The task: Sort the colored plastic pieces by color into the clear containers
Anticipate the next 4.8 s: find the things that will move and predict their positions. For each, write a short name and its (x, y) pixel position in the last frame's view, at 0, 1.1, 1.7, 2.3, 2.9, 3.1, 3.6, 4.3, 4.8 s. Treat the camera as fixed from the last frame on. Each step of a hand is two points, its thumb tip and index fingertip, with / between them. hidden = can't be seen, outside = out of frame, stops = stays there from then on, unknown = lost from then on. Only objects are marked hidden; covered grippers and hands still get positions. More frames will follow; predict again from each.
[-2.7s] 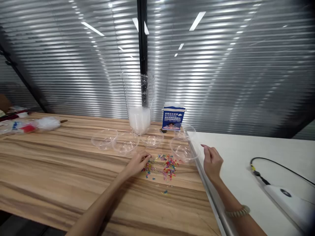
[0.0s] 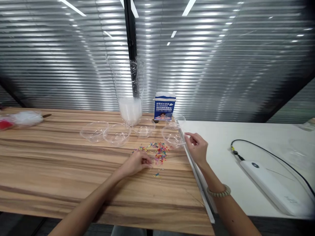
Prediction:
clear plastic bowl: (144, 129) (144, 129) (144, 129) (144, 129) (144, 129) (144, 129) (145, 127) (173, 165) (182, 177)
left hand: (150, 164)/(150, 165) (144, 159)/(146, 161) (160, 158)/(159, 159) (157, 155)/(157, 157) (150, 137)/(146, 136) (145, 125)/(145, 127) (143, 133)/(146, 133) (139, 152)/(141, 150) (133, 158)/(134, 160)
right hand: (185, 138)/(183, 137) (156, 174)/(157, 177) (160, 153)/(158, 153) (159, 156)/(154, 156) (162, 156)/(155, 152) (164, 156)/(158, 153) (176, 141)/(173, 137) (180, 149)/(174, 144) (186, 157)/(177, 154)

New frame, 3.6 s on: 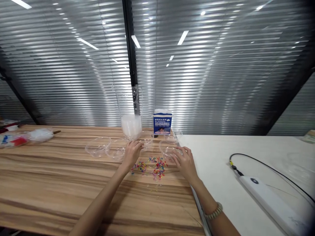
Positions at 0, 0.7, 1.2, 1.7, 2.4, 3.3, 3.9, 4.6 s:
clear plastic bowl: (145, 142) (170, 178) (178, 191) (167, 214) (164, 208) (158, 206) (157, 201) (156, 201)
left hand: (143, 147)/(146, 147) (139, 165)/(141, 164) (133, 172)/(134, 174) (147, 173)/(148, 177) (140, 168)/(143, 169) (141, 167)/(143, 168) (145, 166)/(146, 168) (146, 169)/(146, 171)
right hand: (173, 155)/(171, 150) (177, 163)/(171, 158) (182, 170)/(175, 168) (172, 185)/(166, 189) (170, 185)/(166, 185) (165, 184)/(163, 184) (165, 181)/(161, 181) (164, 182)/(161, 181)

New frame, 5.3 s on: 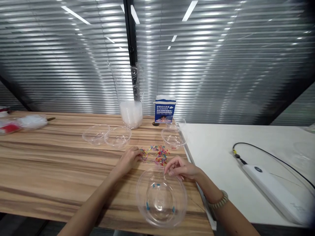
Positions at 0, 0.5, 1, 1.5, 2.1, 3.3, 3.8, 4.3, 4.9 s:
clear plastic bowl: (161, 197) (162, 198) (158, 188) (160, 191) (160, 191) (157, 185) stops
left hand: (141, 157)/(143, 159) (142, 155)/(143, 158) (149, 166)/(148, 167) (133, 152)/(137, 153) (133, 153)/(135, 154) (147, 161)/(148, 163) (130, 153)/(133, 154) (134, 153)/(136, 155) (139, 153)/(142, 155)
right hand: (168, 176)/(164, 175) (169, 176)/(164, 175) (166, 171)/(162, 170) (167, 172)/(164, 172) (167, 173)/(163, 172) (167, 169)/(163, 167) stops

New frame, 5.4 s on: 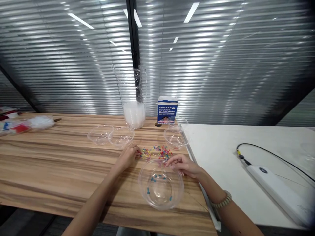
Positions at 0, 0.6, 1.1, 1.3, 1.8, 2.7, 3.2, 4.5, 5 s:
left hand: (138, 152)/(141, 154) (138, 154)/(142, 157) (152, 160)/(152, 164) (146, 150)/(150, 150) (142, 150)/(146, 144) (140, 150)/(143, 152) (139, 153)/(141, 153) (144, 148)/(146, 150) (145, 150)/(145, 151)

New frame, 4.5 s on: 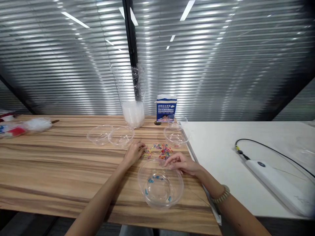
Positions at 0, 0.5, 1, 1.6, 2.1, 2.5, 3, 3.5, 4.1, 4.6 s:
clear plastic bowl: (160, 184) (160, 184) (159, 184) (163, 178) (161, 180) (164, 190) (164, 195) stops
left hand: (145, 147)/(146, 149) (146, 149)/(146, 150) (142, 147)/(143, 149) (156, 151)/(155, 153) (159, 160)/(157, 165) (144, 143)/(145, 145) (147, 151)/(149, 151) (140, 148)/(144, 148) (140, 150)/(142, 152) (140, 150)/(143, 152)
right hand: (168, 168)/(164, 167) (168, 168)/(164, 168) (168, 168)/(164, 167) (172, 162)/(166, 160) (170, 164)/(166, 163) (171, 171)/(166, 170) (173, 175)/(160, 163) (172, 164)/(162, 157) (170, 153)/(166, 152) (173, 156)/(168, 155)

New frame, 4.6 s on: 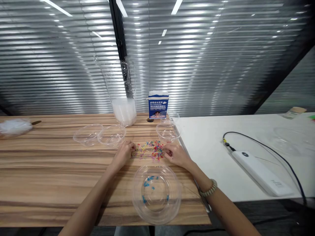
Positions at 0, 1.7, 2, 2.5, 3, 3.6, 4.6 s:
clear plastic bowl: (156, 194) (156, 194) (156, 194) (156, 194) (156, 194) (168, 182) (191, 166)
left hand: (133, 149)/(136, 150) (142, 152)/(144, 152) (150, 173)/(152, 176) (155, 163)/(157, 165) (154, 165)/(158, 161) (160, 154)/(159, 157) (156, 154)/(158, 157)

